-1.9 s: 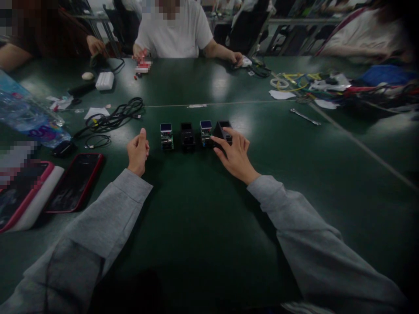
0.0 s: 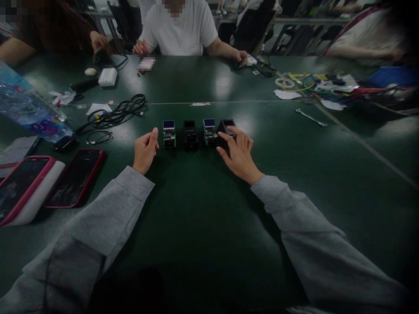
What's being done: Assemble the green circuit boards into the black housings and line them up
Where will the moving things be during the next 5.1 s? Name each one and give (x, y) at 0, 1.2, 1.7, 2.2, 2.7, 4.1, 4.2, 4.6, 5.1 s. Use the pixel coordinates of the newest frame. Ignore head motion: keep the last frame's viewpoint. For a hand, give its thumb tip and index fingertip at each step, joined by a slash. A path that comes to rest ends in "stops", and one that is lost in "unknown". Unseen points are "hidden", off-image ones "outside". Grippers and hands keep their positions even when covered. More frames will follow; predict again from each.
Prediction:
left hand: (157, 129)/(157, 148) (186, 159)/(193, 148) (187, 161)/(194, 148) (164, 135)/(170, 129) (167, 136)/(172, 130) (175, 153)/(179, 160) (182, 164)/(182, 172) (189, 172)/(188, 178) (188, 172)/(187, 179)
right hand: (219, 148)/(219, 134) (219, 150)/(213, 138) (218, 150)/(213, 138) (235, 136)/(234, 128) (233, 136)/(230, 129) (228, 145)/(221, 142) (221, 154)/(214, 160) (203, 171)/(199, 177) (203, 171)/(199, 176)

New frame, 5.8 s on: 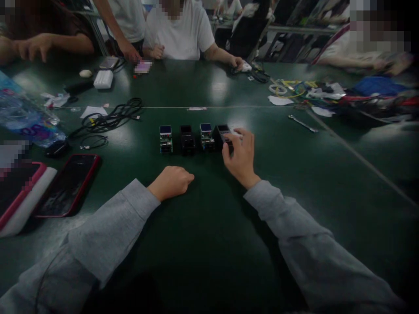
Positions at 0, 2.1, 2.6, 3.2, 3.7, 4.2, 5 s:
green circuit board with display: (207, 136) (207, 136) (208, 138) (212, 141) (220, 137) (217, 137) hidden
right hand: (224, 147)/(222, 141) (329, 173)/(360, 143) (206, 154)/(207, 147) (210, 150)/(213, 138) (227, 139)/(227, 137) (218, 138)/(218, 132) unknown

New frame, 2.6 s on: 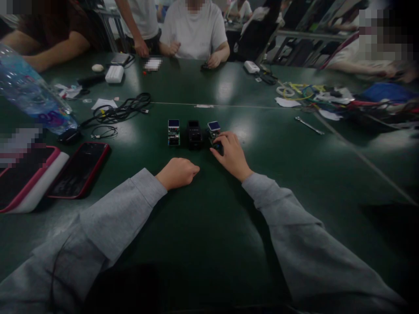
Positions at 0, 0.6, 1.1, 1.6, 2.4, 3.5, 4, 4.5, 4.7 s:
black plastic housing: hidden hidden hidden hidden hidden hidden hidden (359, 191) (246, 179)
green circuit board with display: (215, 133) (219, 136) (227, 134) (224, 133) hidden hidden hidden (366, 189) (247, 174)
right hand: (212, 148)/(213, 142) (216, 145)/(220, 134) (234, 135)/(233, 133) (226, 133)/(226, 128) unknown

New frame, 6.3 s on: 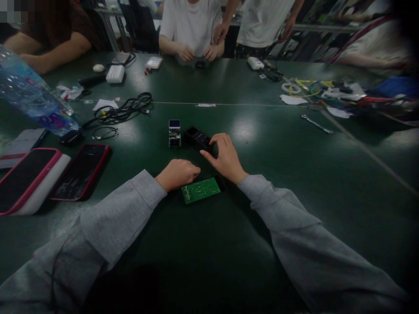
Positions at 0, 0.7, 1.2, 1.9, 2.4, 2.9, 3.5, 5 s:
black plastic housing: (200, 140) (204, 138) (208, 138) (211, 138) hidden hidden hidden hidden
green circuit board with display: (175, 133) (175, 133) (175, 133) (175, 133) (175, 133) (175, 133) (178, 133) (199, 131)
right hand: (202, 152)/(207, 144) (212, 142)/(215, 139) (209, 145)/(213, 134) (214, 143)/(219, 130) unknown

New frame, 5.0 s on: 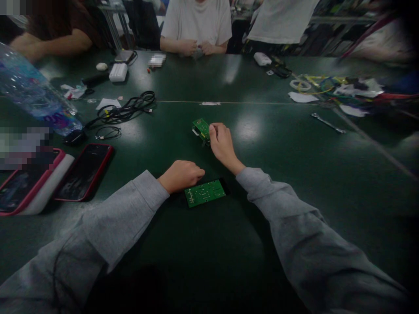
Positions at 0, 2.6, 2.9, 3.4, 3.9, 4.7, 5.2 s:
black plastic housing: hidden (379, 194) (236, 152) (219, 150) (218, 152) stops
green circuit board with display: (203, 131) (390, 185) (242, 143) (223, 140) stops
right hand: (211, 126)/(208, 127) (349, 184)/(381, 166) (242, 151)/(247, 133) (224, 149)/(225, 132) (226, 149)/(226, 136) (225, 151)/(224, 141) (226, 151)/(227, 140)

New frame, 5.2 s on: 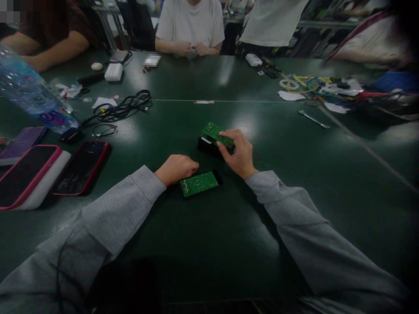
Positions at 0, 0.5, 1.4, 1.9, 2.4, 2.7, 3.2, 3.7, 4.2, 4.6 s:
green circuit board with display: (217, 135) (215, 137) (214, 142) (214, 142) (213, 140) (214, 140) (206, 150) stops
left hand: (193, 166)/(191, 172) (193, 166)/(191, 172) (192, 166)/(190, 172) (193, 166)/(190, 172) (192, 165)/(190, 172) (188, 153)/(192, 158) (199, 152)/(196, 142) (195, 155)/(194, 135) stops
right hand: (219, 144)/(220, 134) (217, 146)/(216, 137) (213, 147)/(213, 137) (217, 145)/(215, 136) (220, 139)/(219, 136) (221, 138)/(220, 140) (210, 151)/(209, 145) (212, 151)/(214, 134) (214, 155)/(211, 136) (215, 155)/(212, 137)

